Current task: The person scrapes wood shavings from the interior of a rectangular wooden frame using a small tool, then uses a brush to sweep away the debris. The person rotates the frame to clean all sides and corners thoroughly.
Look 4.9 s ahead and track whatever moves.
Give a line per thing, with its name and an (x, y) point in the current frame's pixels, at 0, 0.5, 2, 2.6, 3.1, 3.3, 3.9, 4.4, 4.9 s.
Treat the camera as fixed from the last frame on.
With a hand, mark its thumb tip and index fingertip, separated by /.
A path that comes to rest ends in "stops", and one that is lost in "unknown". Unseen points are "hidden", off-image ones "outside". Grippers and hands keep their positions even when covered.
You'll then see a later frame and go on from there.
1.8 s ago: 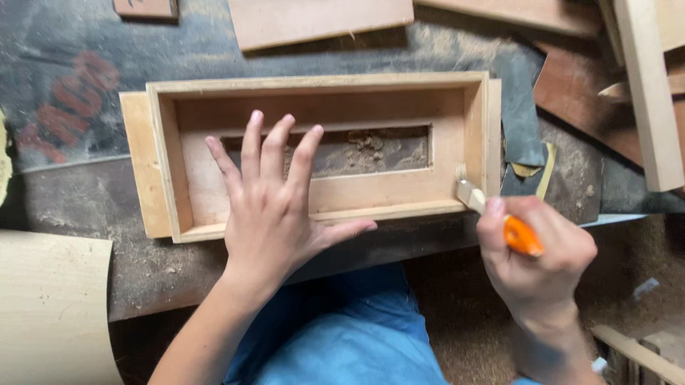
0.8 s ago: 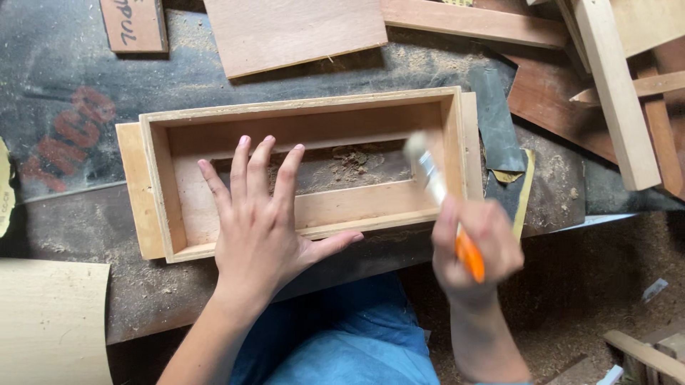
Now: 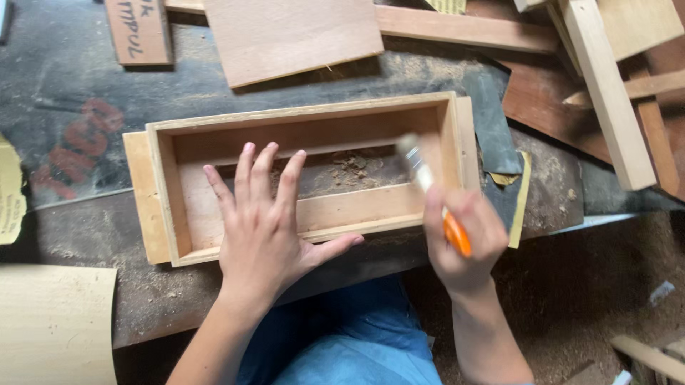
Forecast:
paintbrush with orange-tipped handle: (433, 192) (458, 177) (363, 164) (262, 199) (284, 184) (228, 181) (239, 227) (235, 228) (325, 200)
left hand: (361, 243)/(293, 153) (359, 245)/(295, 154) (295, 216)/(238, 154) (186, 204)/(155, 145) (189, 205)/(160, 145) (187, 201)/(152, 141) (186, 199)/(150, 145) (187, 210)/(144, 148) (184, 209)/(145, 147)
right hand: (434, 194)/(437, 196) (450, 183)/(450, 187) (356, 165)/(355, 153) (267, 197)/(268, 183) (277, 191)/(278, 177) (235, 205)/(232, 185) (235, 224)/(233, 211) (242, 239)/(241, 225) (324, 207)/(325, 201)

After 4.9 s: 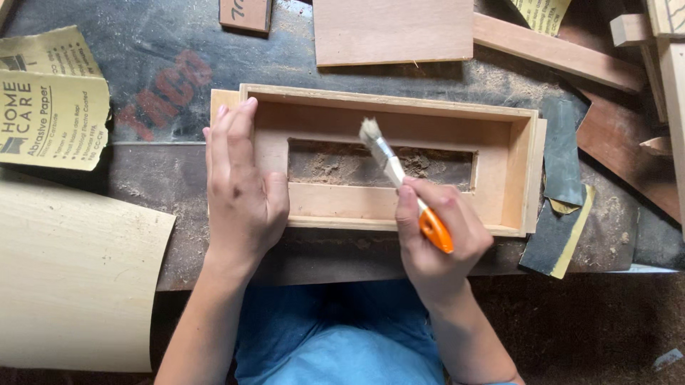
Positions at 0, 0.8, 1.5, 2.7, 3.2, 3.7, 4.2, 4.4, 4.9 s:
rectangular wooden box frame with slot: (381, 163) (380, 156) (624, 62) (416, 100) (365, 74) (380, 41) (387, 61) stops
paintbrush with orange-tipped handle: (405, 185) (509, 212) outside (552, 215) (511, 211) (506, 157) (580, 171) (460, 169) (463, 179)
left hand: (266, 169)/(250, 100) (377, 227)/(356, 216) (382, 161)/(346, 136) (422, 154)/(417, 41) (394, 102)/(379, 4) (410, 28)/outside (358, 67)/(329, 21) (247, 77)/(205, 10) (240, 92)/(219, 34)
right hand: (403, 191)/(404, 187) (526, 214)/(518, 212) outside (567, 214)/(560, 197) (524, 223)/(521, 204) (478, 181)/(476, 178) (574, 204)/(576, 187) (448, 198)/(452, 182) (459, 192)/(452, 195)

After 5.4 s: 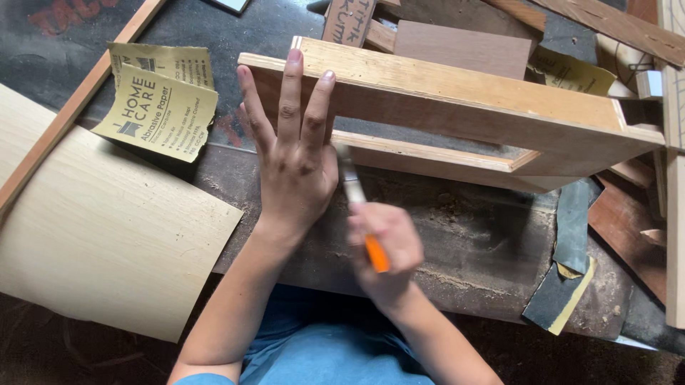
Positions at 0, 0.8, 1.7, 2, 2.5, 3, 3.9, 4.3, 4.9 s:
rectangular wooden box frame with slot: (439, 118) (444, 122) (451, 122) (443, 124) (441, 129) (447, 133) (450, 133) (445, 132) (462, 183)
paintbrush with orange-tipped handle: (359, 205) (351, 213) (361, 190) (392, 199) (353, 198) (405, 174) (376, 137) (571, 196) (393, 252)
left hand: (319, 129)/(328, 85) (313, 119)/(329, 80) (298, 122)/(330, 84) (295, 123)/(326, 79) (324, 121)/(313, 88) (319, 150)/(233, 100) (372, 173)/(250, 99) (299, 131)/(235, 89) (296, 177)/(256, 128)
right hand: (354, 220)/(358, 211) (349, 230)/(352, 216) (353, 206)/(359, 193) (383, 207)/(391, 191) (356, 209)/(361, 197) (393, 203)/(401, 195) (375, 165)/(379, 154) (568, 223)/(592, 217) (393, 280)/(400, 276)

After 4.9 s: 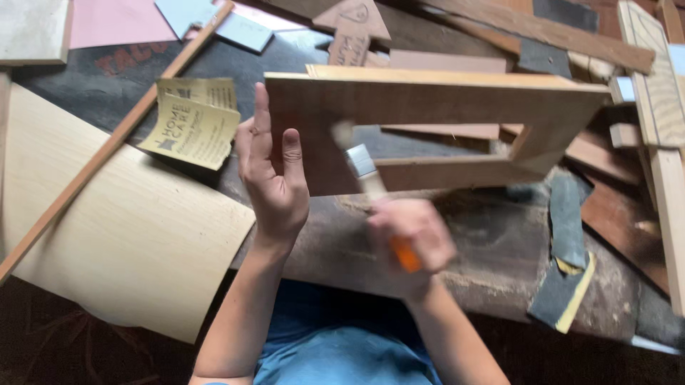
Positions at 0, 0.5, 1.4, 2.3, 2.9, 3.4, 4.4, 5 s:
rectangular wooden box frame with slot: (428, 130) (451, 156) outside hidden hidden hidden hidden hidden
paintbrush with orange-tipped handle: (376, 195) (392, 254) outside hidden hidden hidden hidden hidden
left hand: (294, 134)/(261, 88) (315, 178)/(286, 147) outside unknown
right hand: (377, 218)/(383, 215) (386, 264)/(395, 254) outside unknown

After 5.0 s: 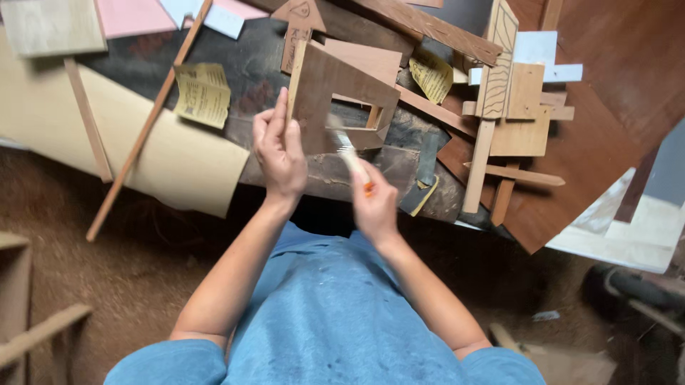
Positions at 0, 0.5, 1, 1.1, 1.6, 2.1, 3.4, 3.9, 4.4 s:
rectangular wooden box frame with slot: (342, 103) (343, 106) (344, 118) (347, 120) (320, 132) (322, 99) (363, 137) (343, 141) (327, 144)
paintbrush with orange-tipped handle: (351, 157) (391, 161) (386, 174) (383, 170) (362, 186) (331, 163) (416, 170) (380, 156) (395, 160)
left hand: (293, 124)/(282, 91) (291, 141)/(270, 112) (305, 147)/(288, 127) (310, 149)/(294, 130) (271, 145)/(269, 150) (287, 113)/(285, 119) (365, 140)/(356, 120) (334, 134)/(316, 81) (338, 155)/(305, 72)
right hand: (357, 175)/(359, 162) (390, 165)/(392, 157) (384, 179)/(387, 170) (383, 175)/(386, 165) (363, 190)/(364, 181) (343, 182)/(352, 155) (422, 195)/(420, 183) (389, 174)/(384, 161) (416, 152)/(416, 149)

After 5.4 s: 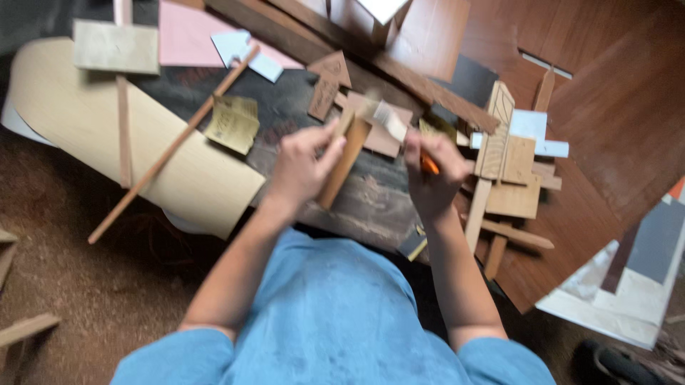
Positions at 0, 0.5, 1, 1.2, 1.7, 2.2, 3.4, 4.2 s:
rectangular wooden box frame with slot: (340, 155) (336, 123) (339, 155) (346, 150) (361, 138) (370, 145) (421, 133) (409, 108)
paintbrush with orange-tipped handle: (399, 133) (349, 192) (429, 201) (417, 191) (427, 176) (431, 181) (474, 172) (480, 142)
left hand: (344, 137)/(338, 116) (337, 98)/(331, 90) (330, 146)/(341, 137) (338, 132)/(348, 124) (384, 148)/(369, 94) (399, 137)/(393, 118) (460, 136)/(456, 116) (449, 105)/(441, 92)
right hand: (413, 143)/(409, 143) (351, 200)/(352, 198) (456, 223)/(445, 212) (434, 192)/(424, 189) (445, 198)/(434, 191) (449, 193)/(440, 187) (492, 173)/(484, 172) (510, 151)/(497, 153)

